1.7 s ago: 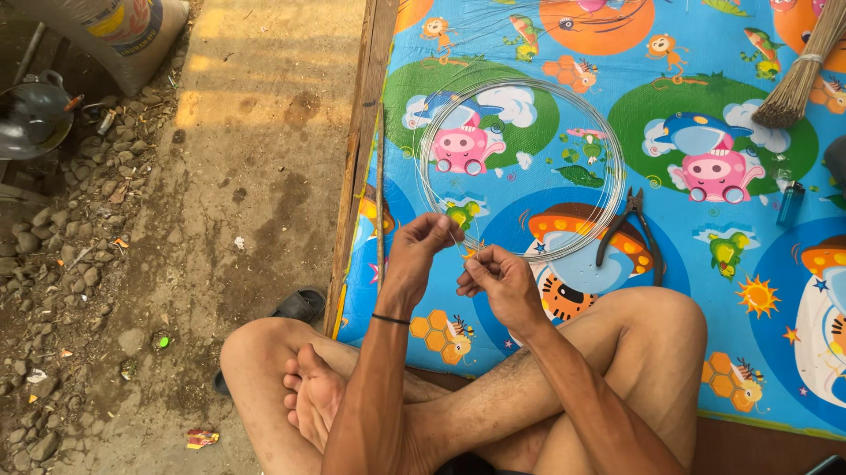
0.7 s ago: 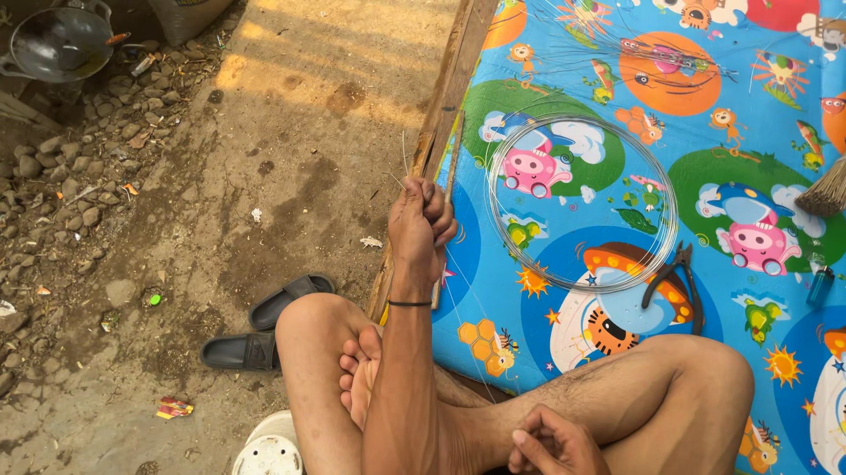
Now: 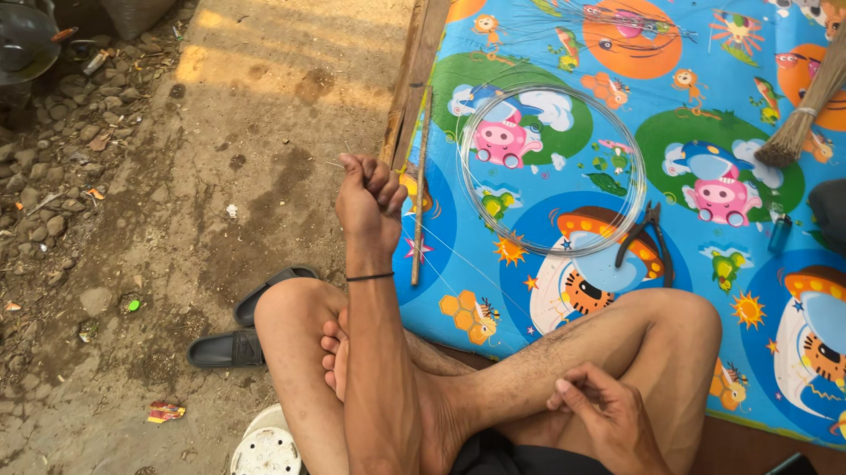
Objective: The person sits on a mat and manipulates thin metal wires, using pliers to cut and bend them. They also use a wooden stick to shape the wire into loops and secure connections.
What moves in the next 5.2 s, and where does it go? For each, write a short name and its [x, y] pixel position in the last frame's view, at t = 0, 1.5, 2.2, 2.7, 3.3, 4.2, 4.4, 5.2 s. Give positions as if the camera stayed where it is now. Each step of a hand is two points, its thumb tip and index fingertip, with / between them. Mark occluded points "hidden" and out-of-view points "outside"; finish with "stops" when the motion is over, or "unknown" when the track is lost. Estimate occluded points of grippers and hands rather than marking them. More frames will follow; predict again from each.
thin silver wire strand: [436, 240] [465, 142] [507, 226] [416, 180] [399, 200] [418, 211] [406, 209] [583, 209]
left hand: [338, 153]/[364, 180] [499, 225]/[500, 226] [497, 200]/[515, 211] [470, 195]/[489, 211] [519, 221]/[518, 188] [538, 239]/[552, 230] [544, 217]/[554, 194] [570, 208]/[574, 207]
right hand: [562, 386]/[556, 387] [517, 232]/[508, 236] [506, 243]/[496, 251] [498, 247]/[510, 229] [518, 229]/[524, 222] [571, 233]/[580, 212] [571, 211]/[584, 179] [584, 218]/[610, 196]

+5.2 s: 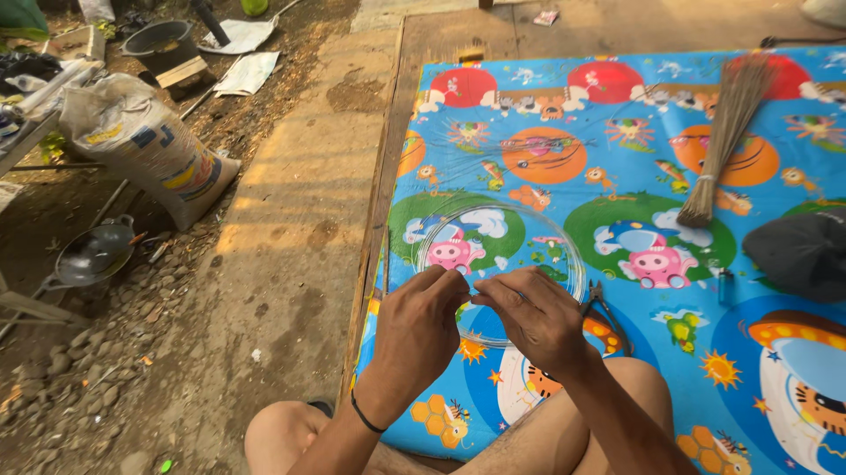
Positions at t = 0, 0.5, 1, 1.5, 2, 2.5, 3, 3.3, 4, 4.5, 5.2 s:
thin silver wire strand: [471, 292] [443, 278] [359, 418] [499, 308] [396, 324] [404, 334] [394, 324] [394, 332] [396, 341] [426, 299] [412, 307]
left hand: [462, 293]/[461, 292] [422, 289]/[428, 287] [441, 295]/[435, 297] [498, 310]/[491, 305] [484, 296]/[484, 283] [497, 309]/[491, 288] [492, 304]/[490, 284] [488, 307]/[487, 289] [495, 324]/[500, 299] [489, 316]/[495, 294] [499, 318]/[497, 314]
right hand: [480, 298]/[482, 280] [453, 282]/[461, 274] [447, 299]/[437, 276] [532, 315]/[518, 299] [508, 305]/[506, 291] [527, 312]/[511, 286] [536, 306]/[515, 283] [536, 314]/[512, 284] [515, 319]/[516, 303] [519, 320]/[522, 347] [531, 323]/[511, 297]

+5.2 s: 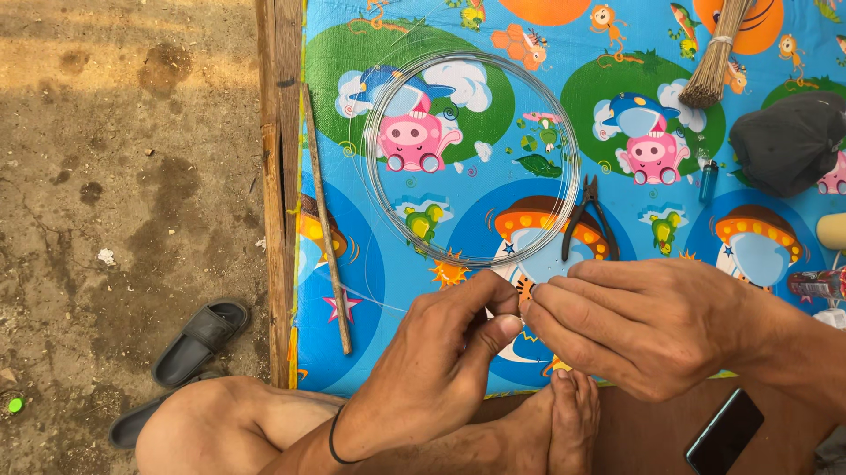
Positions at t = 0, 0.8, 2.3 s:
thin silver wire strand: [364, 297] [361, 256] [354, 299]
left hand: [513, 320]/[507, 312] [513, 335]/[525, 319] [510, 353]/[523, 342]
right hand: [563, 332]/[542, 298] [562, 335]/[551, 303] [560, 364]/[561, 332]

